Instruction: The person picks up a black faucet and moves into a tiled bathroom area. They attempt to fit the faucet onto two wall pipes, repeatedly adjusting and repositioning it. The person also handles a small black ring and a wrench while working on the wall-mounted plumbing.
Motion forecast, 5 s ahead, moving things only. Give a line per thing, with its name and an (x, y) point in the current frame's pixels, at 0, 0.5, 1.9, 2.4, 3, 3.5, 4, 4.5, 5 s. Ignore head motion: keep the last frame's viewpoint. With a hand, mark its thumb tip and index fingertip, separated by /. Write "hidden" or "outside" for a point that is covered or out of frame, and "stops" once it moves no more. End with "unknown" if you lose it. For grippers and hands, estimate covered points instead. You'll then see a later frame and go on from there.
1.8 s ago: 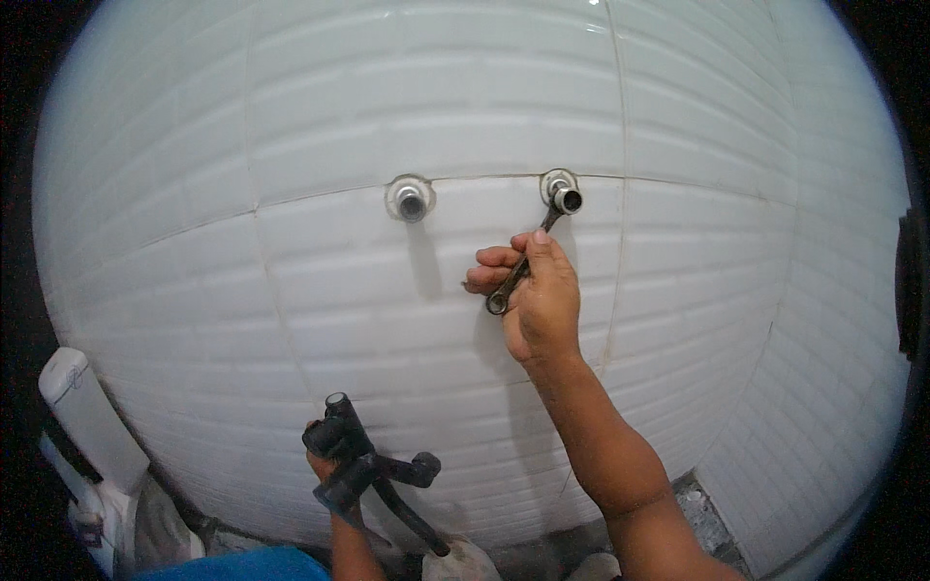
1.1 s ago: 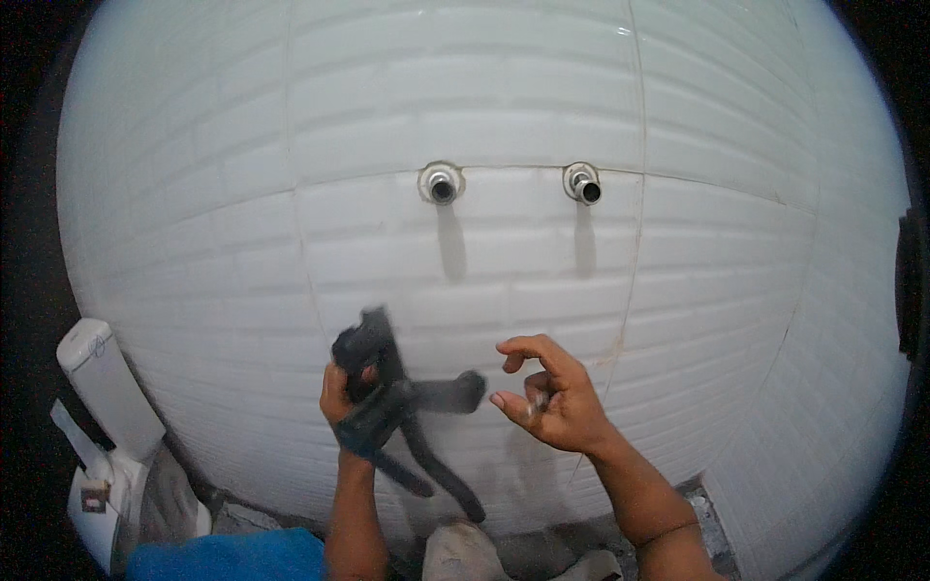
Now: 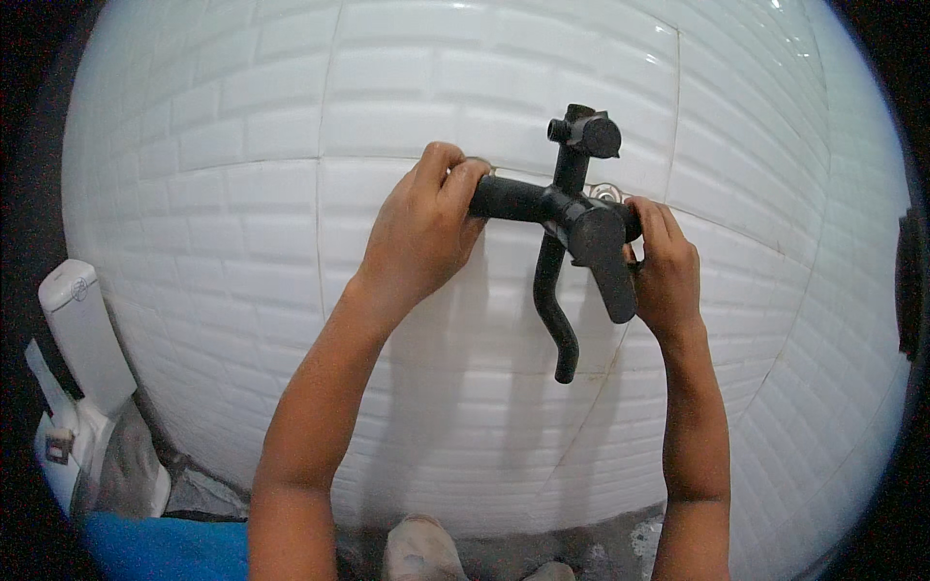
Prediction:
black mixer faucet: (570, 212) (587, 193) (636, 196) (627, 187) (632, 192) (624, 202) (613, 207) (618, 207) (606, 211)
metal wrench: (635, 266) (628, 245) hidden hidden hidden hidden hidden hidden hidden
left hand: (471, 217)/(485, 168) (492, 199)/(498, 162) (519, 198)/(517, 186) (505, 186)/(506, 170) (509, 189)/(510, 174) (530, 209)/(522, 167) (521, 216)/(516, 174) (518, 212)/(527, 170) (508, 215)/(525, 170)
right hand: (623, 241)/(631, 198) (637, 228)/(639, 190) (668, 229)/(674, 201) (663, 226)/(671, 200) (667, 221)/(671, 202) (654, 232)/(660, 210) (644, 234)/(652, 213) (640, 228)/(657, 217) (639, 227)/(661, 220)

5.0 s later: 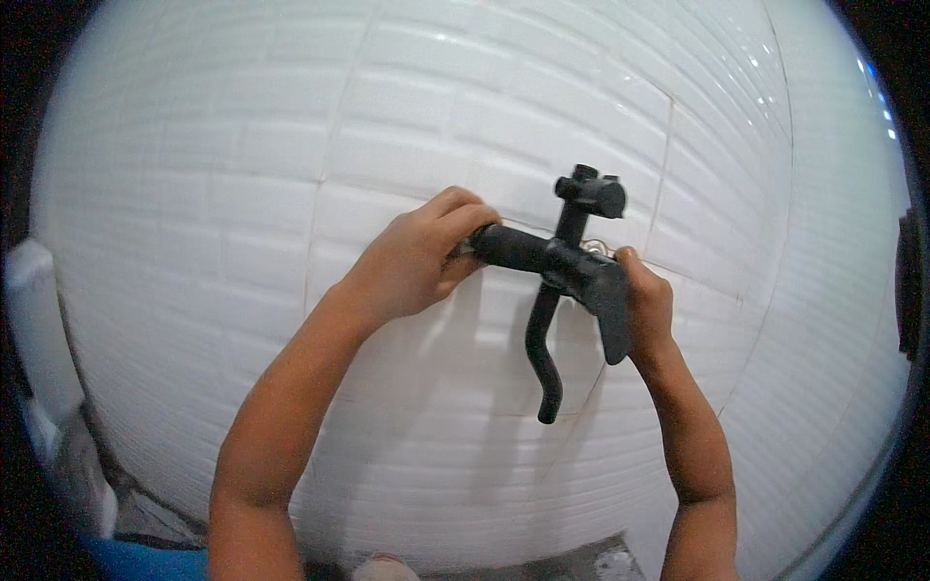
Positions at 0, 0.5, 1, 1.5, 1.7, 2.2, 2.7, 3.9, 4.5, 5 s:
black mixer faucet: (567, 264) (529, 267) (523, 264) (525, 264) (527, 264) (532, 259) (535, 258) (542, 278) (307, 455) (140, 448)
metal wrench: hidden (578, 306) (569, 298) (571, 296) (570, 299) (583, 303) (584, 300) hidden (549, 528) hidden
left hand: (472, 265)/(494, 222) (451, 259)/(471, 221) (452, 256)/(454, 223) (453, 254)/(488, 209) (459, 256)/(486, 216) (465, 258)/(483, 216) (464, 252)/(490, 217) (470, 264)/(511, 226) (327, 447)/(313, 434) (151, 421)/(181, 430)
right hand: (596, 279)/(618, 273) (566, 288)/(602, 259) (570, 286)/(595, 262) (576, 286)/(596, 256) (575, 287)/(592, 258) (582, 285)/(591, 251) (583, 283)/(594, 248) (584, 284)/(598, 241) (517, 505)/(542, 475) outside

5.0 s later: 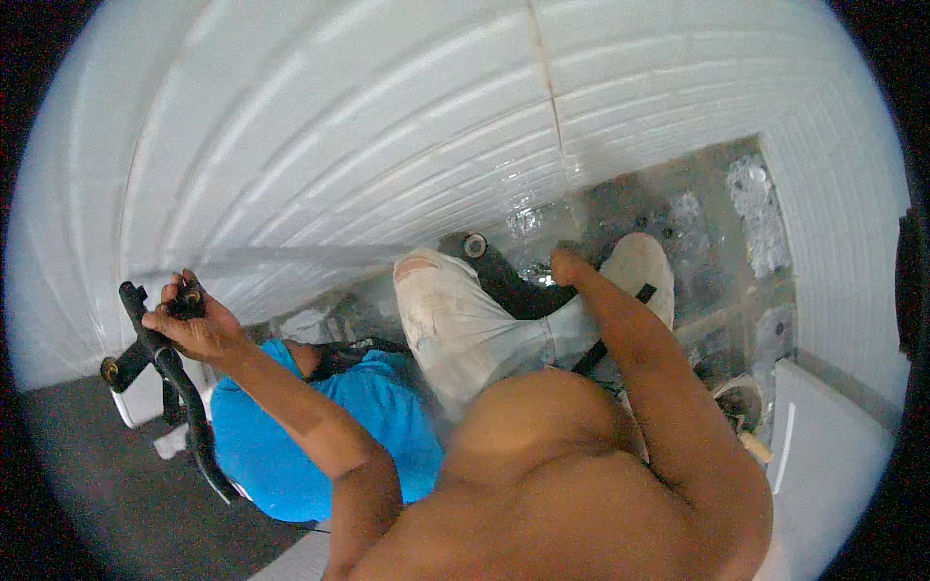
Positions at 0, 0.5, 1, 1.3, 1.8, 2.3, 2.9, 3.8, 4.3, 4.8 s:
black mixer faucet: (160, 356) (162, 353) (188, 318) (195, 302) (194, 303) (190, 316) (165, 329) (184, 321) (196, 298) (204, 292)
left hand: (148, 330)/(165, 300) (148, 320)/(167, 304) (180, 281)/(197, 268) (185, 268)/(198, 256) (183, 273)/(199, 260) (178, 279)/(193, 266) (158, 284)/(171, 263) (175, 280)/(187, 274) (182, 262)/(199, 252) (193, 252)/(204, 246)
right hand: (559, 273)/(559, 269) (588, 202)/(592, 207) unknown

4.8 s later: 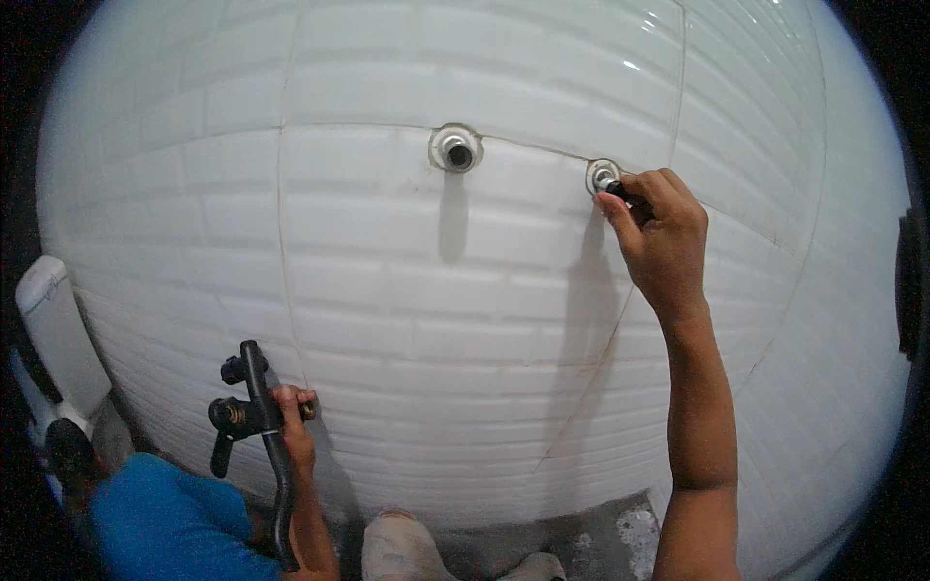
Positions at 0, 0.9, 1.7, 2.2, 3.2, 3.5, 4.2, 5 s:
black mixer faucet: (259, 415) (270, 434) (264, 433) (265, 427) (264, 421) (236, 416) (178, 381) (242, 413)
small black ring: (618, 190) (633, 209) hidden hidden (658, 213) stops
left hand: (284, 388)/(291, 394) (295, 399)/(303, 406) (291, 400)/(302, 412) (285, 397)/(299, 405) (285, 391)/(297, 401) (267, 387)/(278, 399) (202, 345)/(219, 360) (267, 384)/(279, 393)
right hand: (606, 198)/(623, 187) (633, 226)/(642, 191) (628, 86)/(629, 74) (575, 80)/(591, 42) (758, 108)/(744, 89) (599, 481)/(606, 468) (544, 557)/(550, 557) (523, 518)/(527, 514)

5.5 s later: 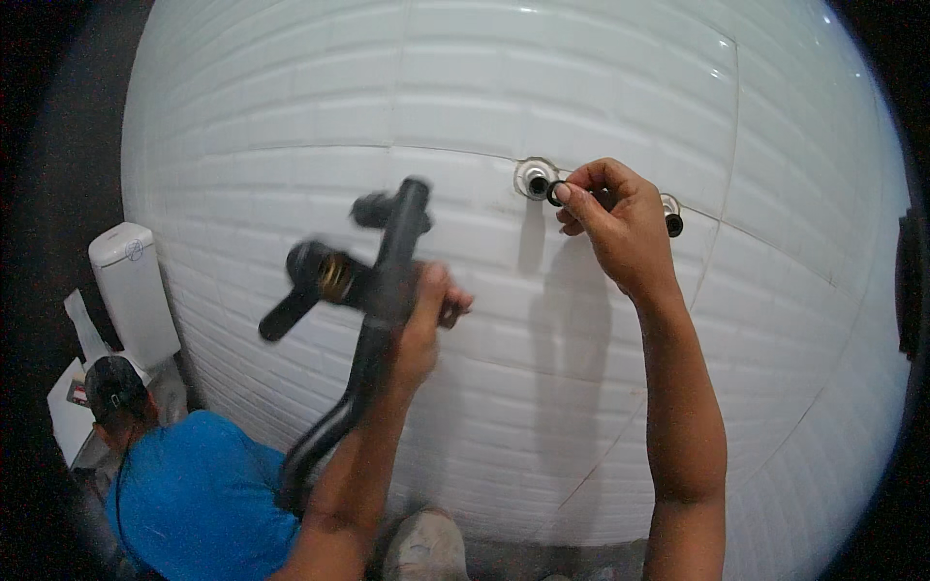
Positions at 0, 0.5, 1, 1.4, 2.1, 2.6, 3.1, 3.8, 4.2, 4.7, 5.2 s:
black mixer faucet: (378, 290) (444, 185) (437, 183) (433, 178) (422, 158) (532, 235) (614, 264) (623, 213) (646, 205) (664, 202) (663, 202)
small black ring: (558, 193) (539, 188) (538, 188) (541, 186) (543, 185) (543, 185) (543, 185) hidden hidden hidden hidden
left hand: (435, 269)/(441, 286) (528, 190)/(527, 181) (526, 182)/(533, 175) (527, 180)/(531, 172) (510, 164)/(516, 170) (514, 209)/(504, 193) (522, 246)/(550, 208) (535, 214)/(556, 172) (554, 206)/(562, 168) (561, 211)/(558, 171) (562, 191)/(556, 158)
right hand: (559, 190)/(565, 201) (543, 177)/(553, 189) (546, 174)/(551, 179) (543, 170)/(547, 181) (548, 207)/(551, 180) (631, 310)/(658, 240) (659, 285)/(682, 242) (673, 244)/(675, 201) (690, 241)/(686, 213) (695, 234)/(701, 214) (699, 238)/(701, 211)

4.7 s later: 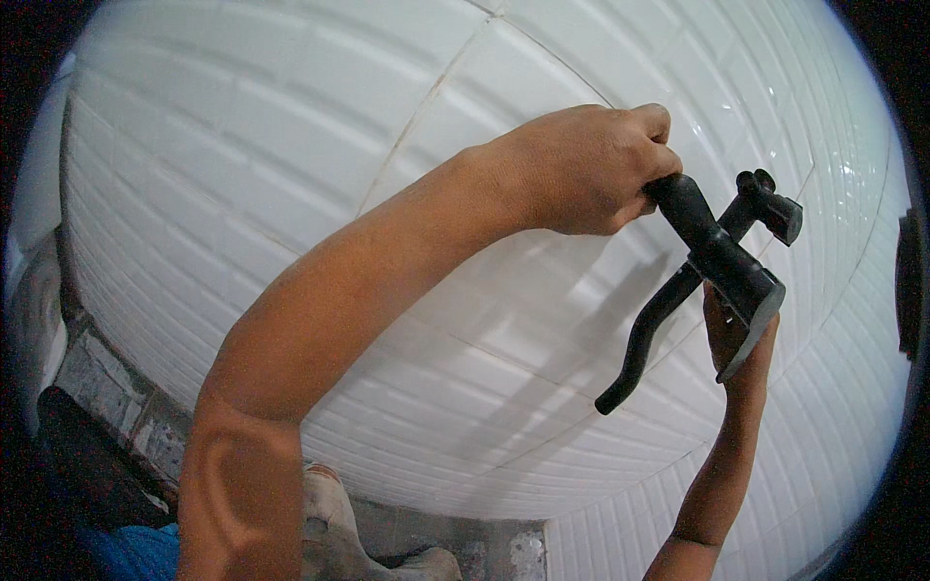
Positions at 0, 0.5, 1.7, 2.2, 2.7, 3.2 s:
black mixer faucet: (719, 257) (718, 256) (691, 242) (692, 238) (697, 233) (663, 270)
left hand: (636, 215)/(658, 177) (652, 199)/(669, 166) (619, 201)/(653, 164) (621, 185)/(659, 151) (606, 154)/(662, 126) (621, 160)/(670, 135)
right hand: (712, 288)/(724, 274) (710, 292)/(722, 271) (697, 274)/(724, 264) (698, 278)/(723, 265) (705, 272)/(728, 268) (713, 256)/(724, 261)

